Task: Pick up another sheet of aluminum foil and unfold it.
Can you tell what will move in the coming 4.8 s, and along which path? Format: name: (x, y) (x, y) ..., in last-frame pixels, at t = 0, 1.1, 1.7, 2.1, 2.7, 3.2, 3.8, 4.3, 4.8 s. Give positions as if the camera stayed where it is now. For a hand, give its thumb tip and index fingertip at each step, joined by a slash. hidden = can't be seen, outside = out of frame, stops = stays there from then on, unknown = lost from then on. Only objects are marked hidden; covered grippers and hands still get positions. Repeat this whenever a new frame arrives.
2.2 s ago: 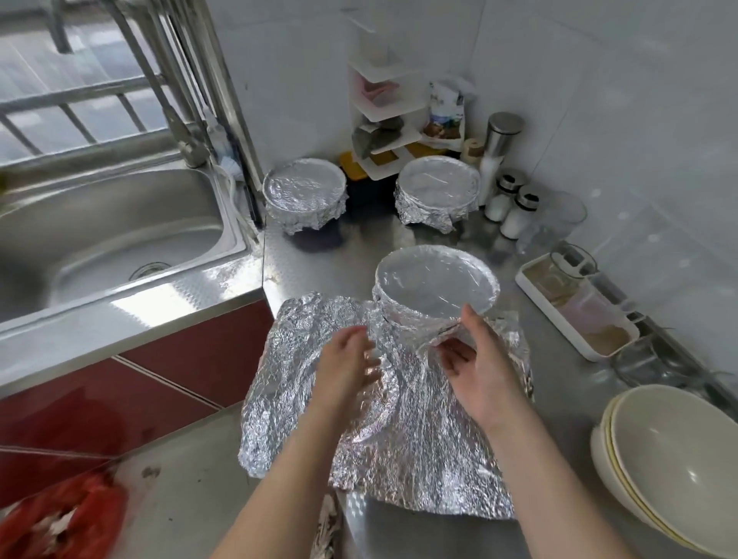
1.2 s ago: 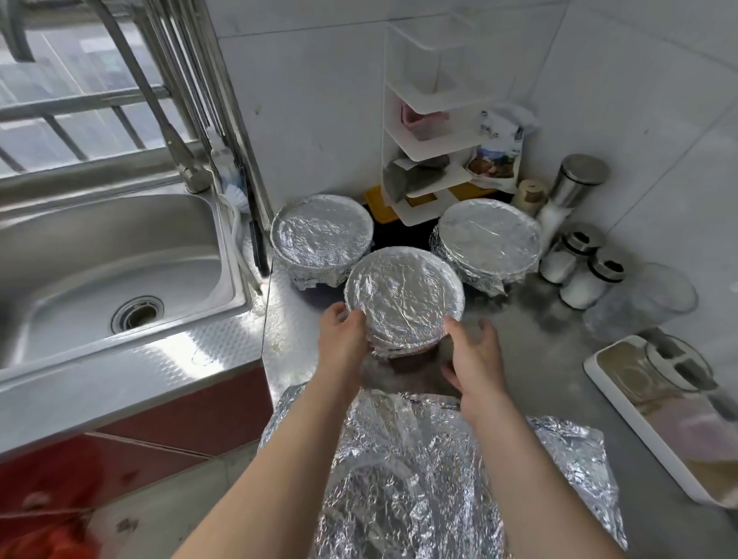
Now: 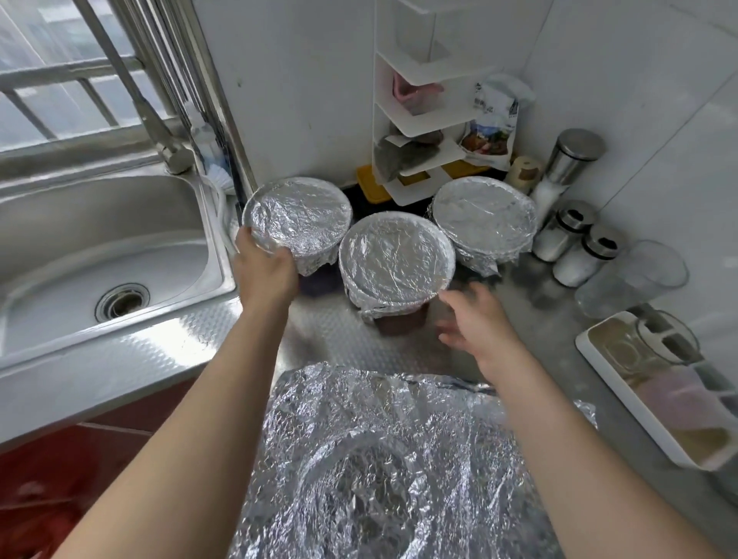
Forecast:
aluminum foil sheet with torn edge: (409, 473) (392, 415) (414, 423) (414, 439) (416, 434) (400, 438) (418, 462) (394, 484) (381, 496)
left hand: (280, 246)/(254, 224) (272, 388)/(217, 346) (323, 531)/(302, 498) (309, 556)/(305, 529) outside/(352, 536) outside outside outside outside
right hand: (437, 288)/(448, 284) (513, 432)/(519, 435) (529, 481)/(549, 454) (551, 505)/(561, 484) (540, 532)/(548, 483) (577, 554)/(556, 488) outside outside outside

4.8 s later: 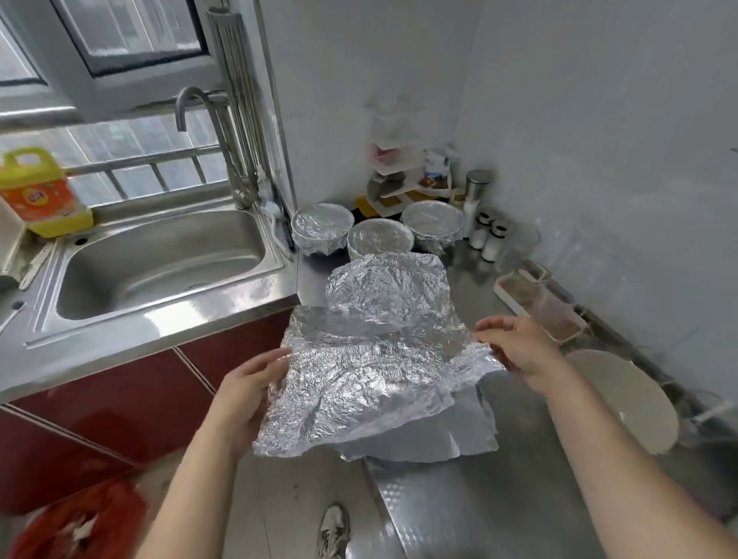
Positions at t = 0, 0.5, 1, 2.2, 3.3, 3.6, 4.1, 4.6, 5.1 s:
aluminum foil sheet with torn edge: (375, 375) (388, 397) (390, 395) (375, 306) (400, 337) (399, 336) (396, 337) (395, 334) (407, 333)
aluminum foil sheet: (398, 311) (398, 311) (398, 311) (398, 311) (398, 311) (398, 311) (398, 311) (415, 380) (430, 374)
left hand: (290, 364)/(295, 353) (314, 416)/(317, 402) (316, 415)/(314, 397) (377, 204)/(375, 181) (361, 373)/(337, 355) (332, 358)/(324, 345) (353, 369)/(337, 332) (334, 361)/(326, 366) (351, 355)/(333, 362)
right hand: (477, 337)/(473, 331) (456, 387)/(458, 380) (461, 369)/(459, 355) (410, 287)/(406, 295) (445, 375)/(445, 380) (455, 377)/(456, 383) (461, 385)/(469, 387) (464, 367)/(469, 375) (478, 365)/(473, 356)

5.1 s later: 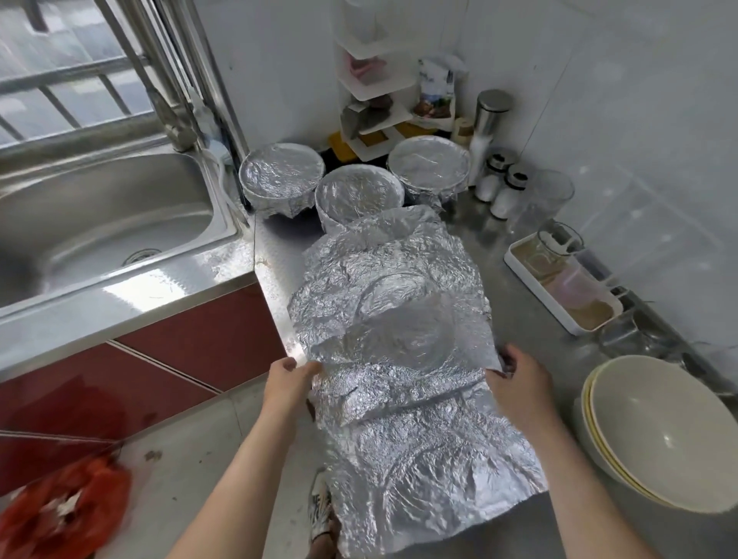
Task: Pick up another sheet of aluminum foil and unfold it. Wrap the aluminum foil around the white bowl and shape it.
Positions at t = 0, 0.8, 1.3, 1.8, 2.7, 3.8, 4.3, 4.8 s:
aluminum foil sheet with torn edge: (394, 328) (369, 297) (412, 170) (437, 316) (461, 366) (444, 298) (448, 364) (423, 368)
aluminum foil sheet: (424, 444) (449, 305) (405, 311) (471, 357) stops
white bowl: (669, 432) (669, 432) (669, 432) (669, 432) (693, 438) (467, 452) (476, 496) (476, 496)
left hand: (322, 360)/(301, 363) (307, 345)/(259, 316) (321, 344)/(296, 334) (340, 332)/(323, 325) (381, 408)/(408, 372) (357, 389)/(338, 349) (354, 409)/(329, 370) (438, 407)/(439, 427)
right hand: (486, 372)/(481, 360) (423, 210)/(422, 210) (518, 175)/(518, 172) (513, 373)/(521, 364) (625, 418)/(619, 428) (478, 427)/(478, 366) (533, 398)/(521, 406) (489, 420)/(491, 421)

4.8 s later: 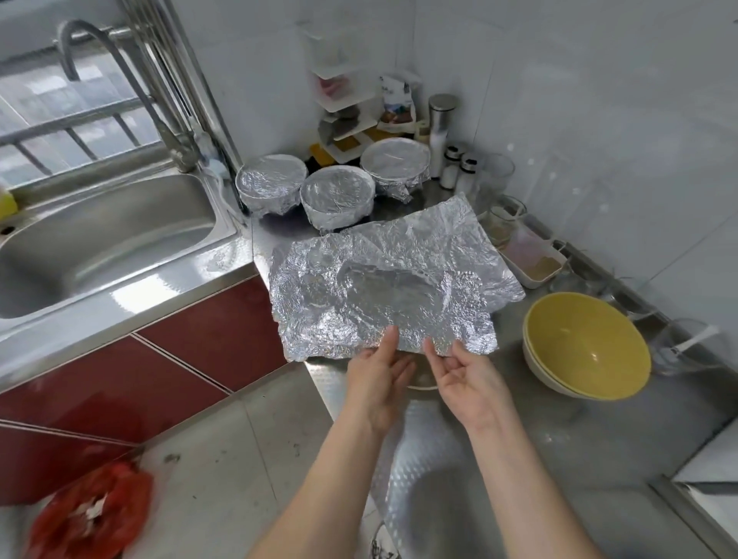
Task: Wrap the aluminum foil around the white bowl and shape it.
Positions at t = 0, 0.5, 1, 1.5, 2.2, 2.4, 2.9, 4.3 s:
aluminum foil sheet with torn edge: (386, 302) (422, 297) (493, 206) (412, 225) (412, 323) (413, 329) (415, 346) (405, 359)
white bowl: (421, 376) (421, 376) (422, 342) (406, 370) (426, 407) (426, 407) hidden hidden
left hand: (398, 327)/(402, 345) (357, 332)/(359, 340) (396, 366)/(387, 331) (400, 382)/(382, 353) (353, 381)/(324, 329) (353, 374)/(322, 323) (432, 402)/(424, 359) (418, 424)/(417, 394)
right hand: (442, 339)/(442, 337) (472, 333)/(464, 329) (563, 222)/(528, 220) (406, 340)/(399, 325) (463, 380)/(452, 340) (453, 400)/(455, 369) (443, 420)/(451, 384) (450, 370)/(466, 349)

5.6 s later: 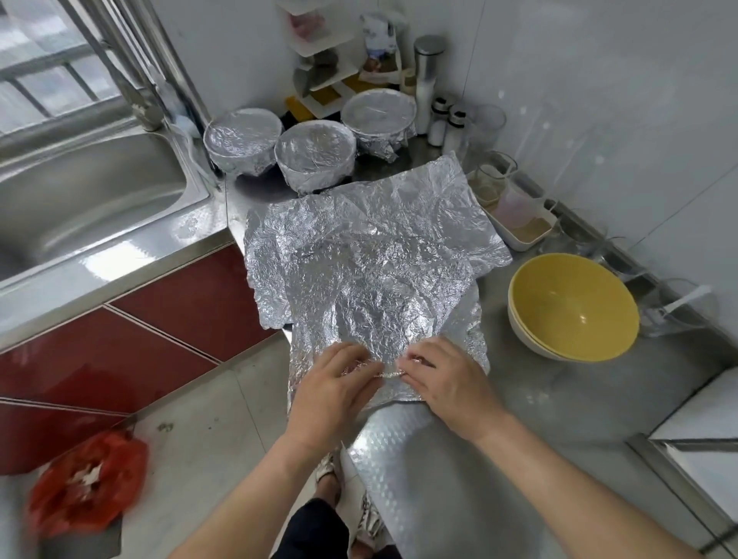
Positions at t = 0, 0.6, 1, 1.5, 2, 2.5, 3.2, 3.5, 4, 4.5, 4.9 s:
aluminum foil sheet with torn edge: (383, 317) (386, 317) (385, 316) (383, 310) (385, 327) (389, 331) (384, 329) (387, 326) (386, 324) (389, 325) (398, 323)
white bowl: hidden hidden hidden hidden (386, 338) (384, 331) (375, 328) (379, 324) stops
left hand: (379, 375)/(377, 364) (300, 331)/(298, 317) (366, 361)/(364, 351) (370, 375)/(376, 361) (376, 396)/(378, 379) (371, 384)/(377, 381) (360, 377)/(373, 377) (358, 371)/(370, 374) (378, 394)/(388, 377) (389, 392)/(389, 374) (382, 386)/(384, 381)
right hand: (405, 374)/(403, 362) (414, 370)/(405, 354) (409, 369)/(403, 359) (411, 359)/(405, 361) (398, 390)/(401, 386) (387, 378)/(395, 388) (382, 377)/(388, 378) (387, 374)/(392, 380) (406, 373)/(403, 365) (408, 376)/(402, 371) (393, 378)/(398, 386)

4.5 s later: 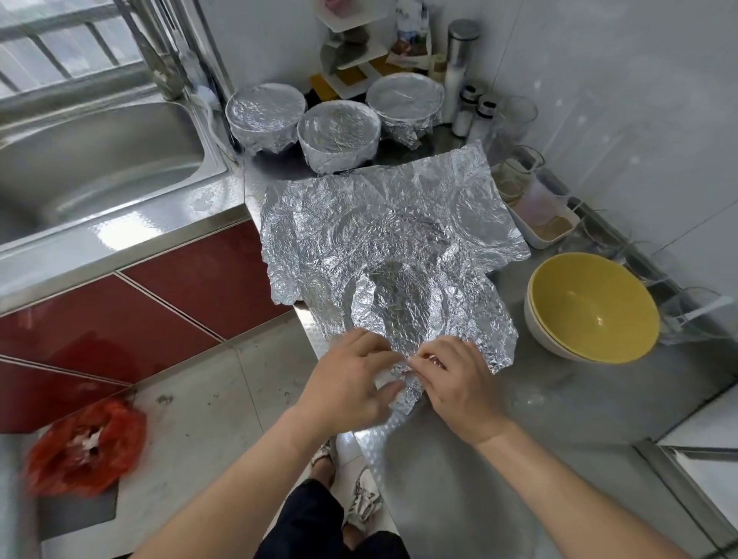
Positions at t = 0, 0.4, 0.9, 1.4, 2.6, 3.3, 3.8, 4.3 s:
aluminum foil sheet with torn edge: (406, 311) (415, 311) (415, 303) (415, 306) (418, 314) (425, 325) (433, 333) (432, 341)
white bowl: (397, 309) (401, 311) (406, 309) (406, 311) (402, 321) (410, 320) (421, 327) (419, 335)
left hand: (403, 377)/(403, 360) (396, 372)/(396, 367) (414, 368)/(398, 310) (410, 380)/(407, 365) (389, 374)/(390, 372) (383, 377)/(384, 372) (368, 370)/(378, 363) (377, 389)/(385, 388)
right hand: (421, 364)/(415, 359) (407, 365)/(411, 373) (418, 360)/(416, 336) (415, 377)/(418, 369) (405, 374)/(402, 369) (395, 387)/(398, 380) (382, 387)/(388, 380) (401, 405)/(404, 400)

